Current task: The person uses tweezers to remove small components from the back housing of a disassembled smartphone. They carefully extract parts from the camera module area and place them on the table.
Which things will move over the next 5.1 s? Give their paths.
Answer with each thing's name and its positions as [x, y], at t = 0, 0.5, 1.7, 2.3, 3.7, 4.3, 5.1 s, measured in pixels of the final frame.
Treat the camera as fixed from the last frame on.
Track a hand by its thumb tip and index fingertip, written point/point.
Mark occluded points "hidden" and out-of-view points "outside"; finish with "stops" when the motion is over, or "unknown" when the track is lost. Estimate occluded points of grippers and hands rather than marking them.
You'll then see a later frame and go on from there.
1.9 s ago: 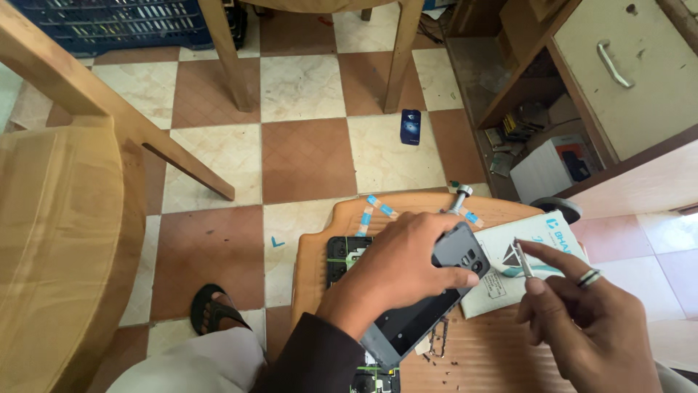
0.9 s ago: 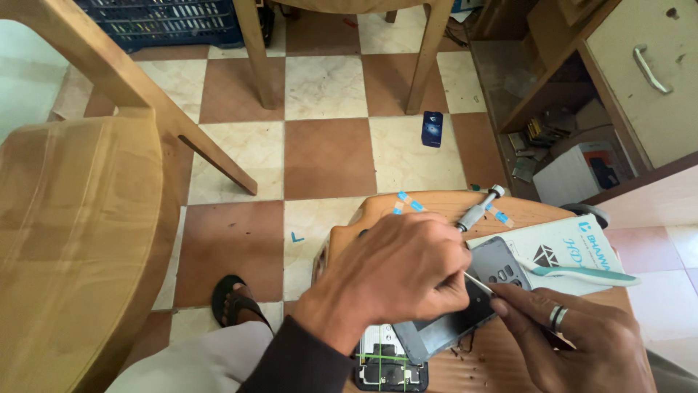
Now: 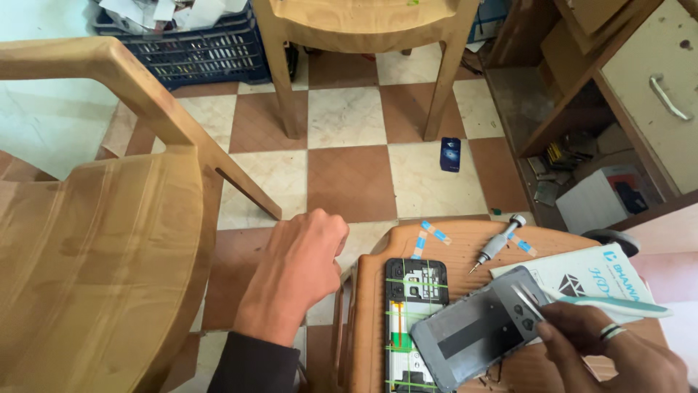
gray smartphone back housing: [482, 327] [482, 327] [474, 298] [473, 300] [469, 301] [464, 302] [462, 319]
metal tweezers: [545, 322] [573, 317] [543, 343] [542, 344] [529, 344] [529, 360] [540, 335]
left hand: [324, 256]/[325, 254] [441, 242]/[437, 239] [494, 264]/[496, 226] [505, 278]/[496, 229] [499, 279]/[492, 229] [498, 286]/[482, 233] [487, 315]/[482, 277]
right hand: [548, 325]/[552, 304] [576, 325]/[580, 305] [555, 355]/[546, 327] [556, 358]/[542, 325] [542, 361]/[527, 334] [525, 369]/[529, 349] [555, 343]/[537, 342]

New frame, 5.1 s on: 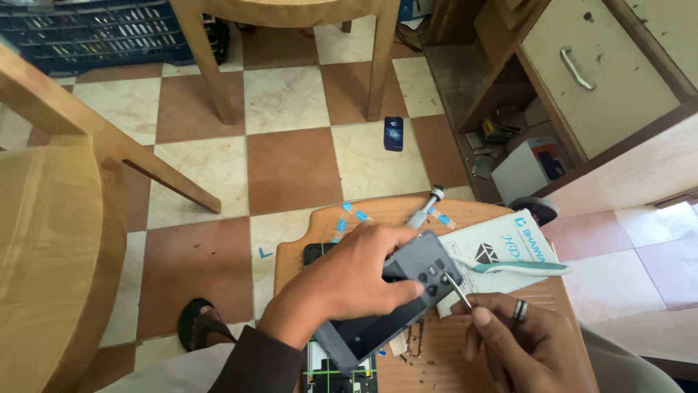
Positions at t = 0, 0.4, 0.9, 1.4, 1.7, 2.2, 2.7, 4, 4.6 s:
gray smartphone back housing: [388, 301] [400, 326] [400, 326] [400, 326] [400, 326] [400, 326] [400, 326] [402, 330] [415, 309]
metal tweezers: [470, 308] [460, 314] [470, 314] [471, 319] [474, 316] [474, 317] [470, 319] [458, 321] [460, 313]
left hand: [413, 295]/[411, 257] [423, 299]/[429, 273] [426, 290]/[434, 285] [432, 301]/[443, 284] [433, 299]/[437, 290] [427, 298]/[432, 286] [422, 295]/[422, 294] [403, 307]/[394, 291] [424, 292]/[419, 278]
right hand: [482, 314]/[468, 314] [461, 318]/[454, 309] [480, 319]/[473, 313] [476, 328]/[475, 322] [483, 320]/[474, 317] [487, 321]/[478, 319] [483, 317]/[472, 312] [456, 332]/[455, 306] [462, 329]/[461, 301]

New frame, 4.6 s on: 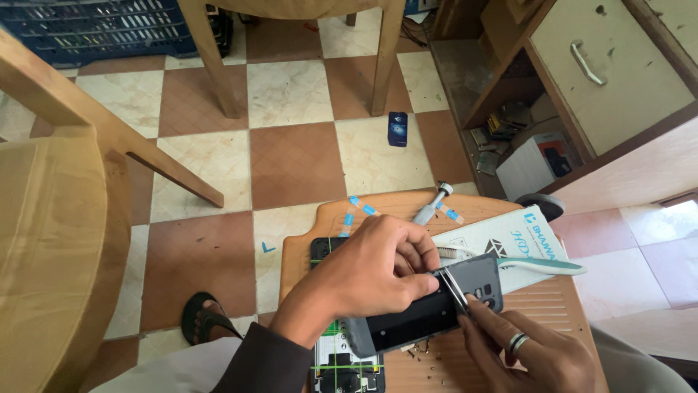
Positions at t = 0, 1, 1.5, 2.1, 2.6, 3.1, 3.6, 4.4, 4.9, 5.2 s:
gray smartphone back housing: [423, 306] [436, 312] [430, 313] [438, 310] [435, 310] [442, 310] [456, 308] [453, 324] [449, 330] [445, 321]
metal tweezers: [467, 310] [486, 309] [487, 314] [485, 308] [476, 305] [472, 301] [484, 305] [496, 311] [494, 315] [499, 312]
left hand: [432, 288]/[427, 274] [446, 289]/[440, 275] [440, 288]/[435, 273] [436, 286]/[437, 263] [436, 288]/[436, 263] [441, 283]/[439, 258] [451, 298]/[457, 268] [462, 254]/[433, 279] [463, 265]/[446, 282] [455, 256]/[438, 275]
right hand: [468, 327]/[468, 298] [477, 317]/[492, 293] [489, 316]/[499, 280] [476, 317]/[484, 279] [470, 320]/[469, 290] [483, 320]/[480, 289] [492, 310]/[492, 292] [498, 315]/[507, 301] [503, 314]/[514, 325] [514, 311]/[521, 309]

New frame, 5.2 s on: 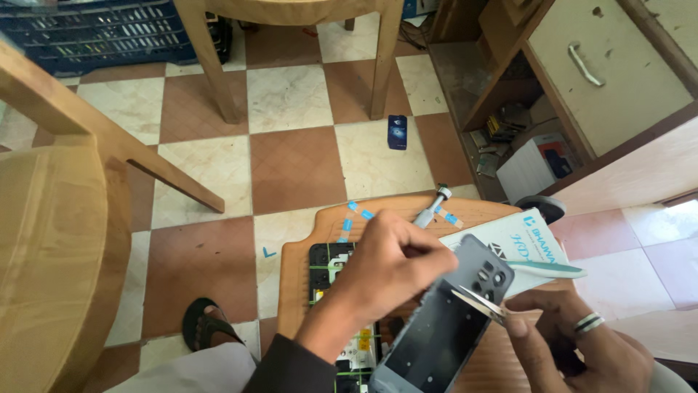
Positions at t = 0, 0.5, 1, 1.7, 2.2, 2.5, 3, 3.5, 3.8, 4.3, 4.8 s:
gray smartphone back housing: [443, 325] [426, 307] [419, 313] [420, 313] [420, 313] [420, 313] [429, 309] [424, 269] [416, 266] [397, 275] [401, 284]
metal tweezers: [497, 316] [510, 307] [497, 304] [494, 309] [531, 292] [530, 292] [537, 293] [496, 300] [494, 308] [491, 311] [480, 312]
left hand: [451, 260]/[435, 279] [433, 244]/[432, 251] [431, 256]/[447, 241] [440, 288]/[431, 287] [397, 266]/[397, 267] [409, 267]/[404, 265] [432, 273]/[432, 256] [424, 218]/[421, 250] [438, 252]/[444, 231] [419, 266]/[434, 253] [431, 284]/[432, 267]
right hand: [512, 314]/[519, 312] [527, 298]/[517, 314] [506, 295]/[502, 309] [505, 301]/[504, 317] [548, 284]/[534, 302] [543, 283]/[528, 294] [533, 294]/[529, 293] [512, 308]/[490, 302] [506, 307]/[484, 283] [497, 316]/[490, 285] [479, 324]/[465, 282]

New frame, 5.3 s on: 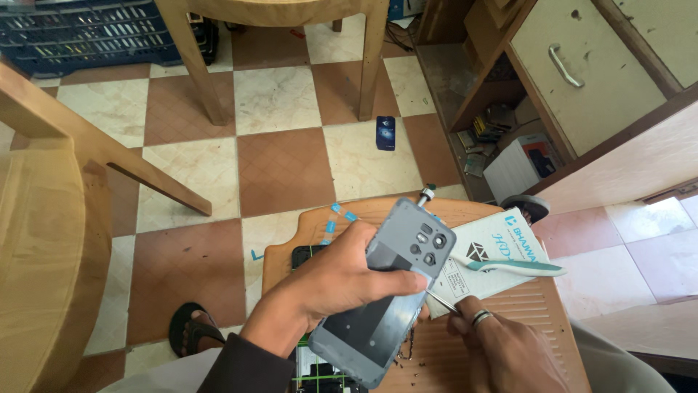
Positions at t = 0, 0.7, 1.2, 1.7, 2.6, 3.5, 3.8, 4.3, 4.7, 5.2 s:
gray smartphone back housing: [383, 293] [386, 295] [380, 289] [381, 292] [378, 299] [385, 305] [382, 306] [360, 286] [383, 317] [395, 315]
metal tweezers: [458, 314] [466, 310] [462, 319] [458, 316] [455, 328] [456, 319] [454, 320] [466, 312] [486, 305] [474, 311]
left hand: [419, 286]/[419, 274] [422, 295]/[426, 275] [410, 280]/[412, 266] [413, 283]/[415, 272] [412, 292]/[413, 274] [424, 297]/[426, 291] [428, 294]/[423, 287] [401, 261]/[396, 259] [425, 325]/[422, 310] [412, 345]/[449, 294]
right hand: [472, 334]/[458, 310] [468, 323]/[480, 319] [460, 331]/[453, 298] [457, 328]/[446, 303] [455, 333]/[447, 320] [463, 324]/[448, 315] [463, 323]/[447, 316] [472, 317]/[459, 311] [466, 311]/[466, 304] [456, 316]/[454, 328]

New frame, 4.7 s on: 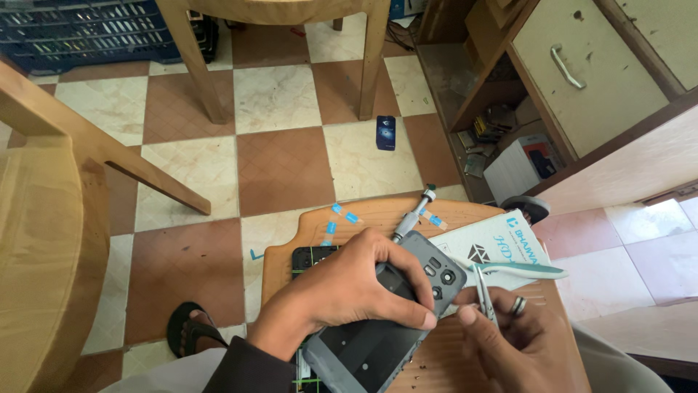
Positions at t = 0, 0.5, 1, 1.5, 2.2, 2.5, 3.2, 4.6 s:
gray smartphone back housing: [384, 317] [396, 315] [417, 296] [420, 307] [413, 311] [421, 316] [443, 304] [442, 300]
metal tweezers: [486, 305] [475, 311] [503, 316] [514, 320] [526, 315] [524, 320] [518, 336] [525, 328]
left hand: [426, 326]/[423, 310] [413, 345]/[450, 294] [437, 328]/[484, 264] [442, 338]/[488, 277] [427, 341]/[477, 276] [441, 347]/[492, 277] [463, 339]/[502, 264] [474, 332]/[494, 250]
right hand: [467, 311]/[466, 304] [456, 316]/[454, 328] [472, 326]/[470, 335] [479, 319]/[479, 326] [488, 317]/[482, 325] [488, 320]/[485, 333] [515, 310]/[495, 309] [497, 315]/[489, 320]

